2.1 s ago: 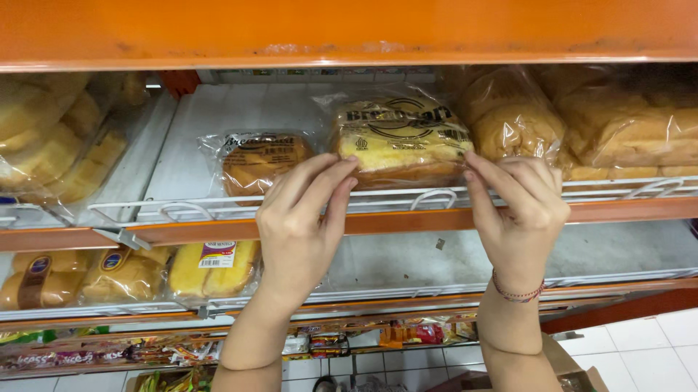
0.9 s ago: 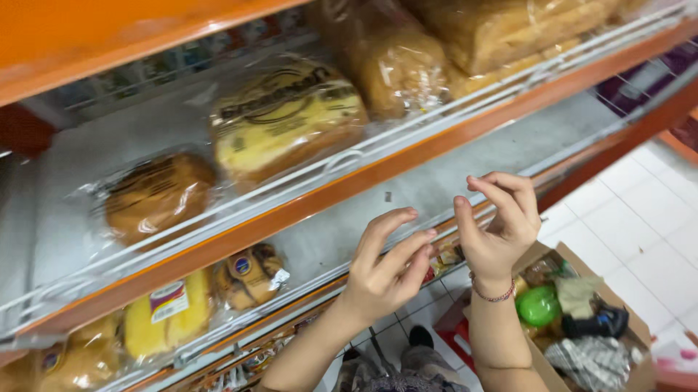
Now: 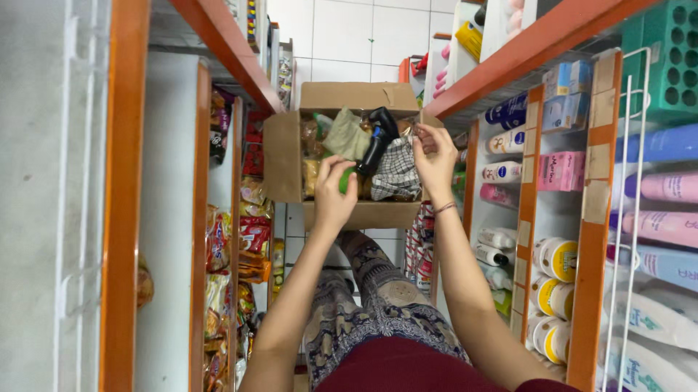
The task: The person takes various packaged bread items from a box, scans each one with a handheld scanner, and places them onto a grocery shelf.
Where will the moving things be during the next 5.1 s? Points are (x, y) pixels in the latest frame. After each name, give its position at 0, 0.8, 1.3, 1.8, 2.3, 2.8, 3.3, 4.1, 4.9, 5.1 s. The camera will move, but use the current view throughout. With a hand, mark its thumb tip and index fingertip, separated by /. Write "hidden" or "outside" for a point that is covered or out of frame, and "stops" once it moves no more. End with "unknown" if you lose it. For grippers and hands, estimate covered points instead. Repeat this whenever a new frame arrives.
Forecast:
oval brown bun in clear wrapper: hidden (410, 121) (407, 129) (424, 132) (442, 130) (421, 105) (403, 108) (431, 113) (330, 169) (278, 215)
black handheld barcode scanner: (378, 136) (378, 136) (377, 123) (376, 121) (378, 128) (391, 185) (389, 193) (378, 145) (381, 116) (381, 116)
black and white checkered cloth: (397, 171) (393, 154) (396, 176) (391, 169) stops
left hand: (351, 174)/(352, 164) (393, 163)/(404, 138) (391, 165)/(396, 145) (388, 143)/(384, 123) (388, 140)/(370, 118) (403, 194)/(393, 166) (403, 201)/(392, 169) (373, 154)/(372, 125) (272, 164)/(281, 154) (190, 232)/(207, 217)
right hand: (416, 140)/(419, 126) (403, 145)/(399, 142) (418, 143)/(424, 141) (448, 141)/(450, 140) (473, 133)/(452, 124) (446, 104)/(438, 92) (431, 101)/(418, 94) (438, 118)/(444, 99) (375, 126)/(347, 137) (320, 145)/(289, 165)

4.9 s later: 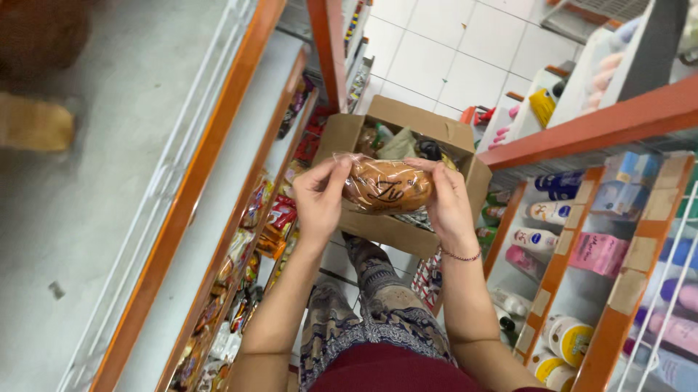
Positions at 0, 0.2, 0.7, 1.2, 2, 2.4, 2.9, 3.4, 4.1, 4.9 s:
oval brown bun in clear wrapper: (387, 185) (330, 207) (160, 347) outside outside hidden hidden hidden hidden hidden
left hand: (346, 162)/(355, 156) (266, 189)/(281, 183) (56, 381)/(80, 372) outside unknown
right hand: (439, 164)/(411, 164) (390, 161)/(355, 168) (202, 333)/(174, 281) outside outside unknown

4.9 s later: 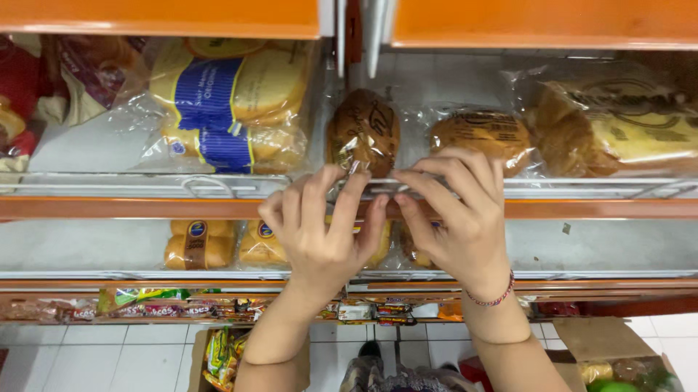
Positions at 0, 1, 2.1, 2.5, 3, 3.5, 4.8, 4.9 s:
left hand: (377, 194)/(358, 172) outside outside outside outside outside outside outside
right hand: (401, 195)/(401, 176) outside outside outside outside outside outside outside

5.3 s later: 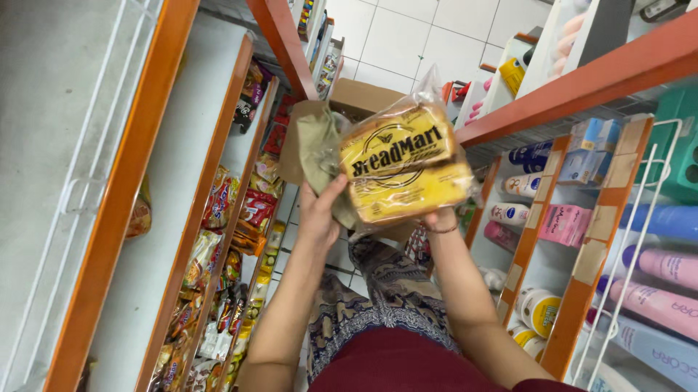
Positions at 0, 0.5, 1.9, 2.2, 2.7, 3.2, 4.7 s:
yellow BreadMart bread pack: (404, 163) (405, 178) (362, 158) (354, 157) (385, 164) (432, 140) (500, 194)
pale green cloth: (320, 152) (353, 140) (269, 173) (309, 178) (382, 185) (424, 202) (413, 145)
left hand: (338, 176)/(331, 156) (376, 190)/(362, 137) (325, 252)/(312, 180) (380, 243)/(347, 197) (380, 220)/(389, 166) (413, 254)/(433, 223) (406, 180)/(393, 153)
right hand: (451, 194)/(418, 144) (431, 211)/(403, 135) (415, 144)/(397, 112) (436, 177)/(383, 96) (442, 168)/(398, 110) (474, 155)/(436, 113) (529, 201)/(508, 173)

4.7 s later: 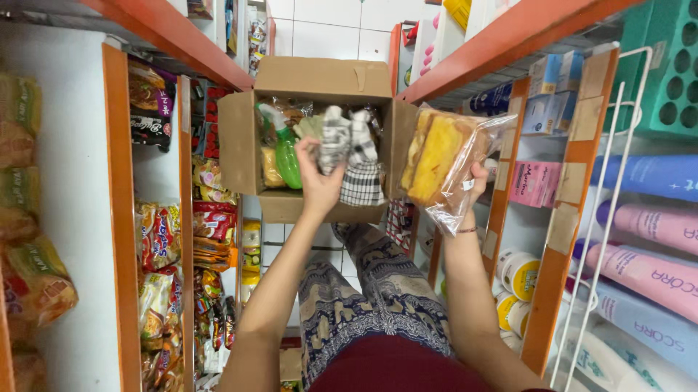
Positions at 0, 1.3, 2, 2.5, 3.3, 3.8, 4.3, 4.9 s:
yellow BreadMart bread pack: (447, 160) (346, 178) (241, 198) (307, 199) (354, 237) (462, 191) (445, 168) (288, 273)
black and white checkered cloth: (353, 155) (276, 266) (171, 310) (310, 300) (305, 175) (367, 146) hidden hidden
left hand: (345, 164)/(323, 138) (308, 269)/(298, 258) (274, 285)/(185, 284) (359, 319)/(353, 311) (328, 202)/(332, 172) (378, 181)/(378, 147) (342, 167)/(381, 154) (199, 298)/(185, 279)
right hand: (478, 163)/(453, 132) (370, 173)/(335, 131) (305, 185)/(295, 137) (373, 204)/(323, 142) (402, 211)/(351, 159) (538, 210)/(489, 151) (504, 190)/(452, 138) (333, 277)/(301, 155)

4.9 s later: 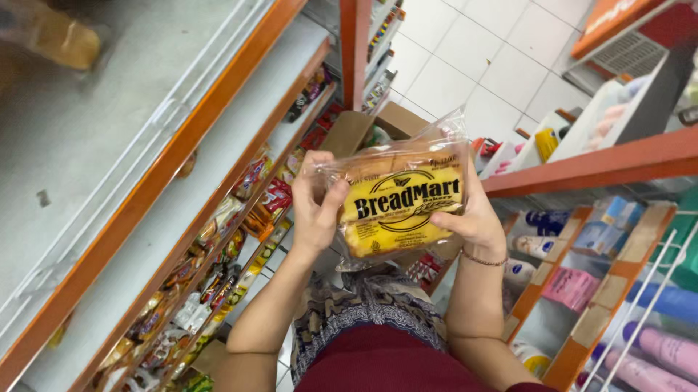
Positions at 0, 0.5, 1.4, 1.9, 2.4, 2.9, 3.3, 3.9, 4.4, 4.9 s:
yellow BreadMart bread pack: (401, 204) (307, 207) outside outside outside outside outside outside hidden hidden
left hand: (346, 181)/(339, 168) (200, 197)/(224, 187) outside outside unknown
right hand: (435, 219)/(447, 140) (341, 210)/(324, 129) outside outside outside outside outside outside (377, 164)/(385, 154) (459, 225)/(469, 218)

